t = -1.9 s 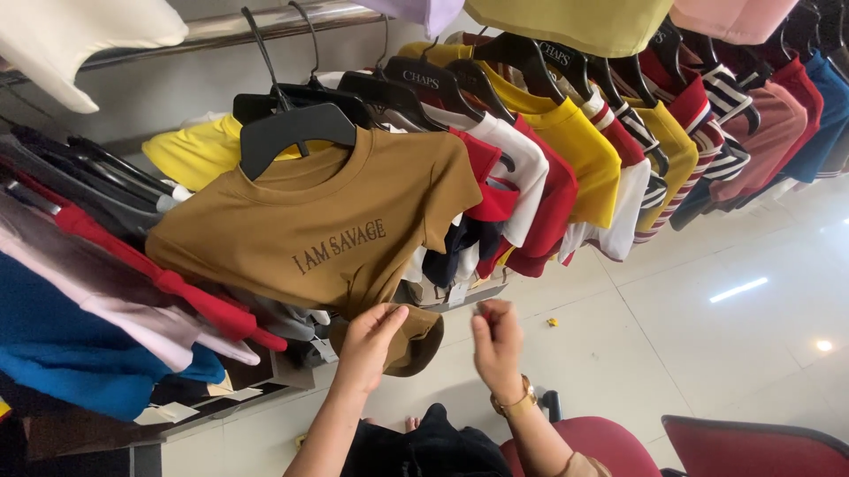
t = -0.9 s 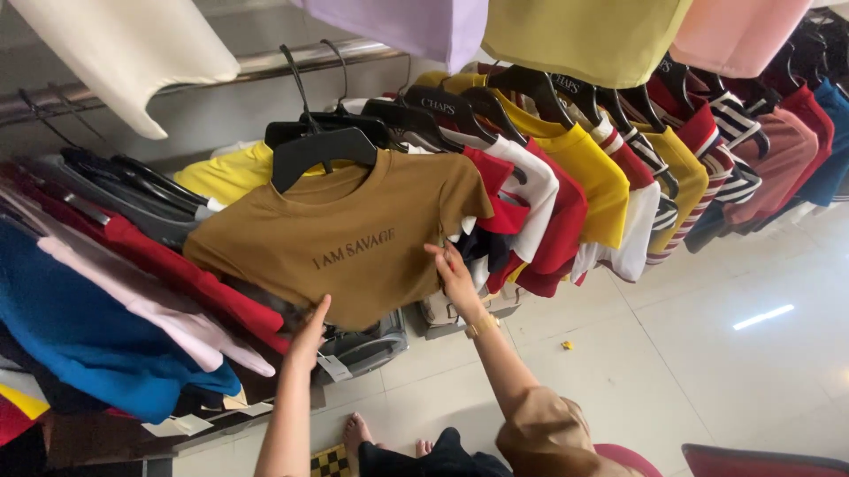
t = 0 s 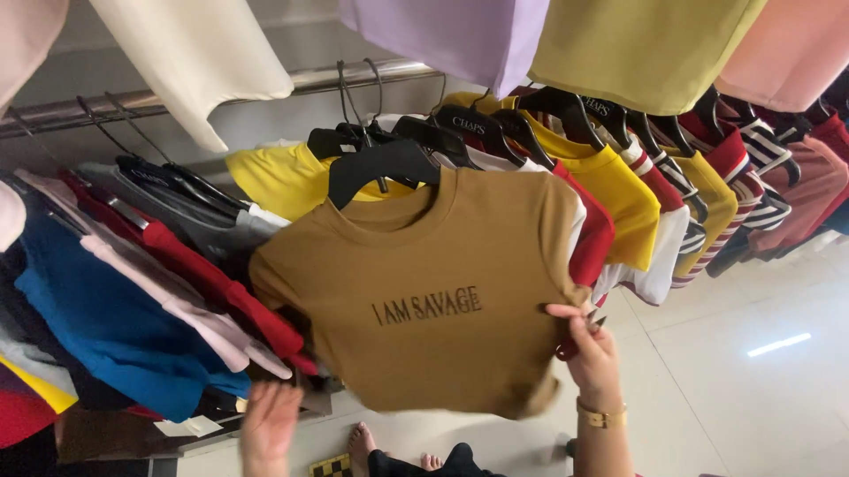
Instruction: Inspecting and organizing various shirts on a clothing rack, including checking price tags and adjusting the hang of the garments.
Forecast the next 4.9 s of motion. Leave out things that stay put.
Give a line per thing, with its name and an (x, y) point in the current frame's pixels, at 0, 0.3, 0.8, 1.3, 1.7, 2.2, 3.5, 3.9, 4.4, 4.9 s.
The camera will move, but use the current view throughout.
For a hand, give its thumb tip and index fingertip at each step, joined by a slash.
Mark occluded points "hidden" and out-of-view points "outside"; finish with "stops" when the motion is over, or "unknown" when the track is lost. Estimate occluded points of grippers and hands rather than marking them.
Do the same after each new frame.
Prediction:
brown "I AM SAVAGE" T-shirt on hanger: (422, 294) (408, 277) (378, 263) (390, 248) (401, 270) (313, 266) (209, 305) stops
yellow "Don't worry, enjoy Hawaii" T-shirt on hanger: (281, 179) (281, 179) (281, 179) (281, 179) (281, 179) (281, 179) (358, 238) (351, 197) (402, 258) (399, 259)
small thread snips: (593, 322) (543, 300) (457, 190) (491, 153) (556, 148) (369, 168) hidden (451, 225) (487, 226) (446, 224)
bunch of white, gray and red tops on hangers: (192, 245) (192, 245) (192, 245) (190, 269) (192, 299) (142, 319) (108, 280) stops
left hand: (273, 390)/(260, 396) (303, 405)/(302, 396) (315, 241)/(299, 217) (270, 225)/(250, 235) (211, 260)/(183, 272) (249, 288)/(227, 239) (287, 278)/(254, 253) (414, 213)/(377, 168) (339, 193)/(327, 169) (311, 255)/(320, 219)
right hand: (577, 317)/(551, 310) (544, 301)/(531, 292) (468, 202)/(461, 165) (519, 137)/(503, 128) (591, 201)/(537, 133) (397, 163)/(395, 162) (417, 238)/(424, 211) (450, 229)/(449, 215) (495, 234)/(487, 213) (450, 214)/(434, 182)

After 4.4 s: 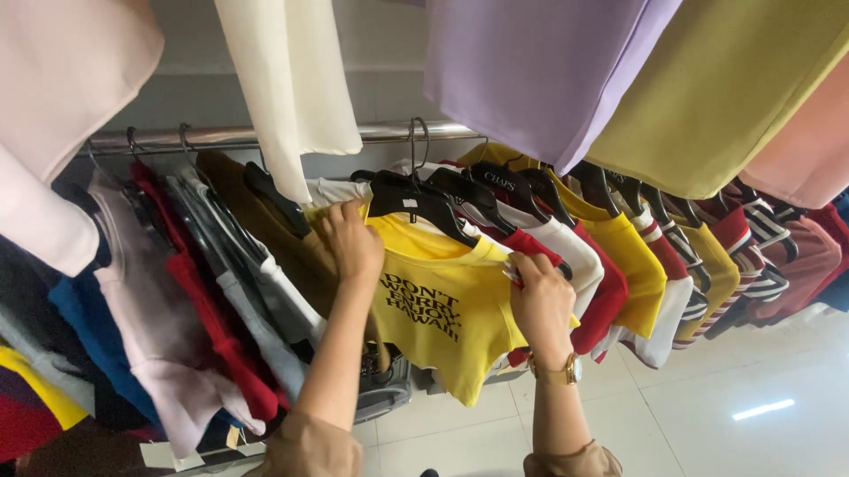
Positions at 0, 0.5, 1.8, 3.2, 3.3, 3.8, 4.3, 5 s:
yellow "Don't worry, enjoy Hawaii" T-shirt on hanger: (427, 298) (429, 301) (407, 291) (413, 292) (417, 291) (431, 290) (407, 301) (415, 304)
small thread snips: (512, 274) (479, 271) (391, 335) (465, 264) (460, 279) (470, 317) (478, 307) (469, 297)
left hand: (368, 230)/(361, 206) (340, 289)/(351, 255) (342, 294)/(350, 292) (392, 285)/(378, 260) (421, 261)/(406, 235) (437, 292)/(441, 268) (436, 300)/(439, 271) (440, 291)/(445, 267)
right hand: (519, 283)/(513, 261) (481, 261)/(471, 231) (403, 347)/(372, 335) (455, 260)/(459, 236) (449, 273)/(452, 244) (463, 296)/(452, 284) (452, 291)/(456, 274) (503, 275)/(491, 282)

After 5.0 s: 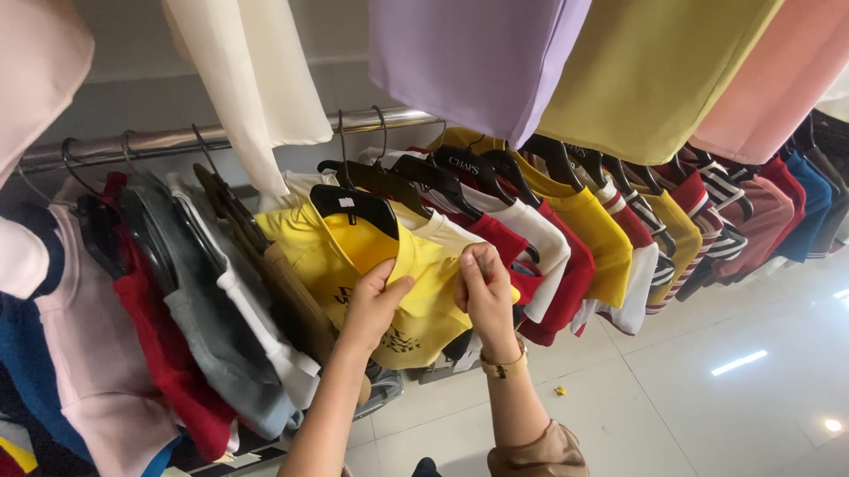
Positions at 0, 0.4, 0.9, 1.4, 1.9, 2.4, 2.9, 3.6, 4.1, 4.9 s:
small thread snips: (439, 281) (434, 276) (427, 269) (430, 267) (425, 266) (464, 260) (475, 305) (491, 328) (513, 324) (451, 367)
left hand: (412, 279)/(415, 255) (418, 275)/(422, 257) (415, 280)/(419, 258) (413, 282)/(416, 256) (409, 284)/(412, 254) (406, 284)/(410, 253) (387, 240)/(395, 242) (471, 280)/(460, 245) (454, 340)/(418, 304) (411, 372)/(414, 373)
right hand: (471, 256)/(460, 264) (429, 283)/(438, 268) (422, 276)/(434, 268) (428, 275)/(436, 267) (422, 275)/(431, 265) (467, 260)/(470, 248) (458, 302)/(470, 303) (471, 319)/(479, 329) (489, 313)/(490, 324) (437, 390)/(447, 352)

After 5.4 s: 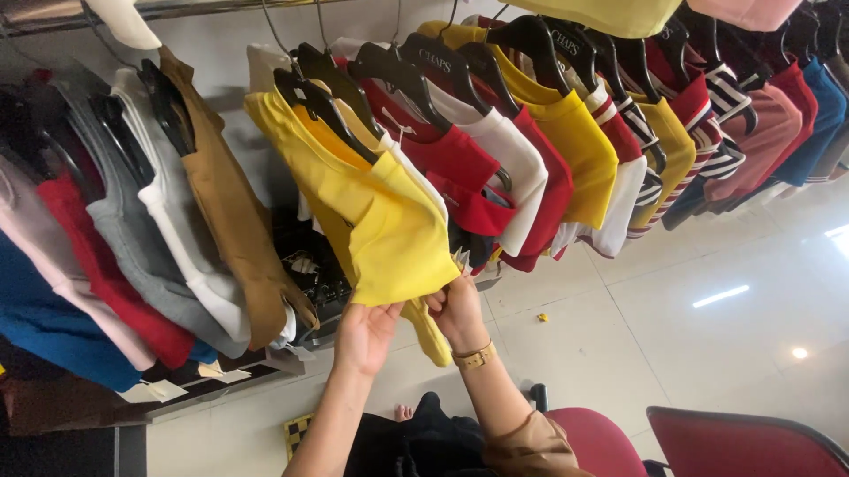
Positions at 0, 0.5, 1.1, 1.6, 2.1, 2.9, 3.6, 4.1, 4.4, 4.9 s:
yellow "Don't worry, enjoy Hawaii" T-shirt on hanger: (371, 225) (357, 217) (372, 210) (393, 219) (391, 207) (390, 208) (392, 214) (407, 215) (411, 218) (402, 210)
small thread snips: (459, 261) (460, 262) (469, 269) (478, 256) (479, 255) (480, 254) (497, 258) (506, 252) (517, 242) (498, 283)
left hand: (363, 281)/(375, 262) (377, 278)/(393, 260) (372, 272)/(402, 257) (415, 272)/(413, 247) (394, 247)/(414, 236) (381, 254)/(409, 245) (399, 269)/(411, 256) (476, 319)/(476, 304) (460, 298)/(457, 288) (453, 260)/(460, 269)
right hand: (443, 264)/(440, 266) (442, 267)/(435, 267) (448, 277)/(446, 272) (452, 270)/(457, 274) (459, 263)/(452, 264) (457, 267)/(459, 263) (471, 265)/(477, 263) (476, 271)/(479, 246) (482, 249)/(492, 222) (470, 282)/(472, 262)

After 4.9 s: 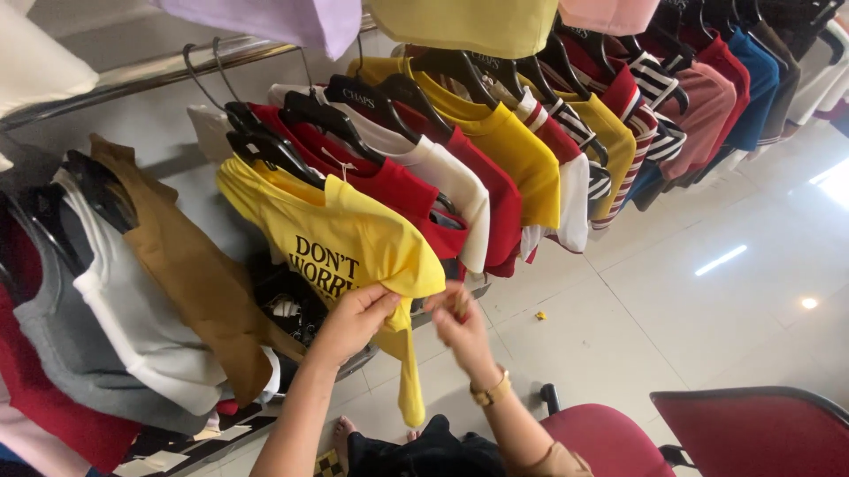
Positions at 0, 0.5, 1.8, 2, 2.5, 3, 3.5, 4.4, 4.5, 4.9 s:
yellow "Don't worry, enjoy Hawaii" T-shirt on hanger: (345, 252) (349, 250) (345, 244) (351, 235) (358, 250) (360, 241) (352, 248) stops
small thread snips: (459, 305) (437, 359) (426, 352) (442, 350) (474, 321) (476, 325) (483, 317) (493, 303) stops
left hand: (404, 293)/(414, 300) (374, 266)/(384, 279) (383, 256)/(388, 280) (388, 246)/(393, 240) (438, 395)/(414, 351) (431, 375)/(430, 360) (414, 344)/(411, 340) (373, 311)/(384, 305) (379, 311)/(394, 304) (378, 310)/(396, 305)
right hand: (430, 310)/(431, 288) (415, 351)/(425, 357) (397, 362)/(407, 336) (422, 347)/(420, 353) (453, 311)/(443, 319) (455, 313)/(445, 330) (404, 383)/(423, 345) (480, 300)/(469, 306) stops

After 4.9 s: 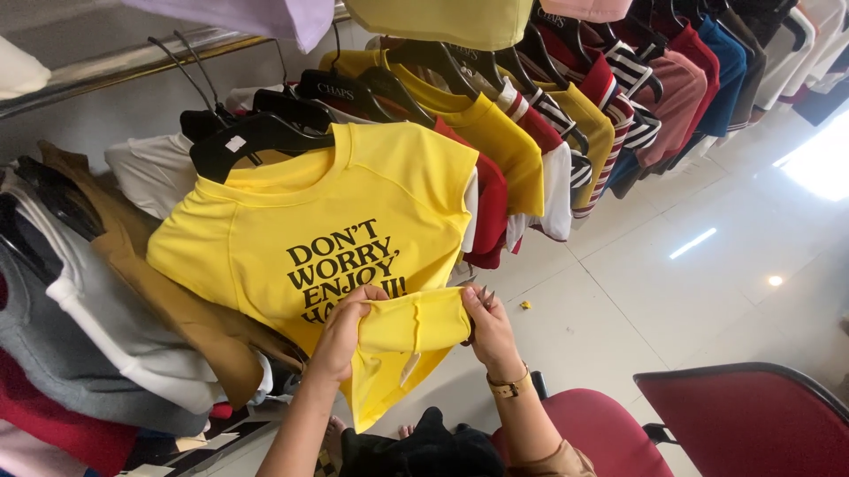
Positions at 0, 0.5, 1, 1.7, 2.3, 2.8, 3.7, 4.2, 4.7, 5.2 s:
yellow "Don't worry, enjoy Hawaii" T-shirt on hanger: (338, 252) (338, 251) (319, 256) (336, 245) (326, 250) (321, 245) (320, 246) (321, 242) stops
small thread snips: (486, 295) (487, 297) (436, 331) (522, 260) (495, 278) (417, 324) (433, 349) (424, 347) (462, 315) (479, 307)
left hand: (367, 308)/(384, 302) (390, 307)/(394, 312) (417, 330)/(420, 326) (295, 360)/(300, 341) (303, 311)/(338, 294) (335, 300)/(365, 282) (326, 300)/(357, 278) (345, 306)/(375, 282) (314, 324)/(314, 317) (257, 313)/(236, 298)
right hand: (470, 287)/(455, 296) (472, 289)/(455, 295) (412, 330)/(407, 298) (506, 247)/(501, 260) (485, 270)/(481, 269) (389, 322)/(390, 310) (405, 342)/(409, 349) (389, 348)/(400, 326) (442, 309)/(442, 304) (461, 298)/(458, 298)

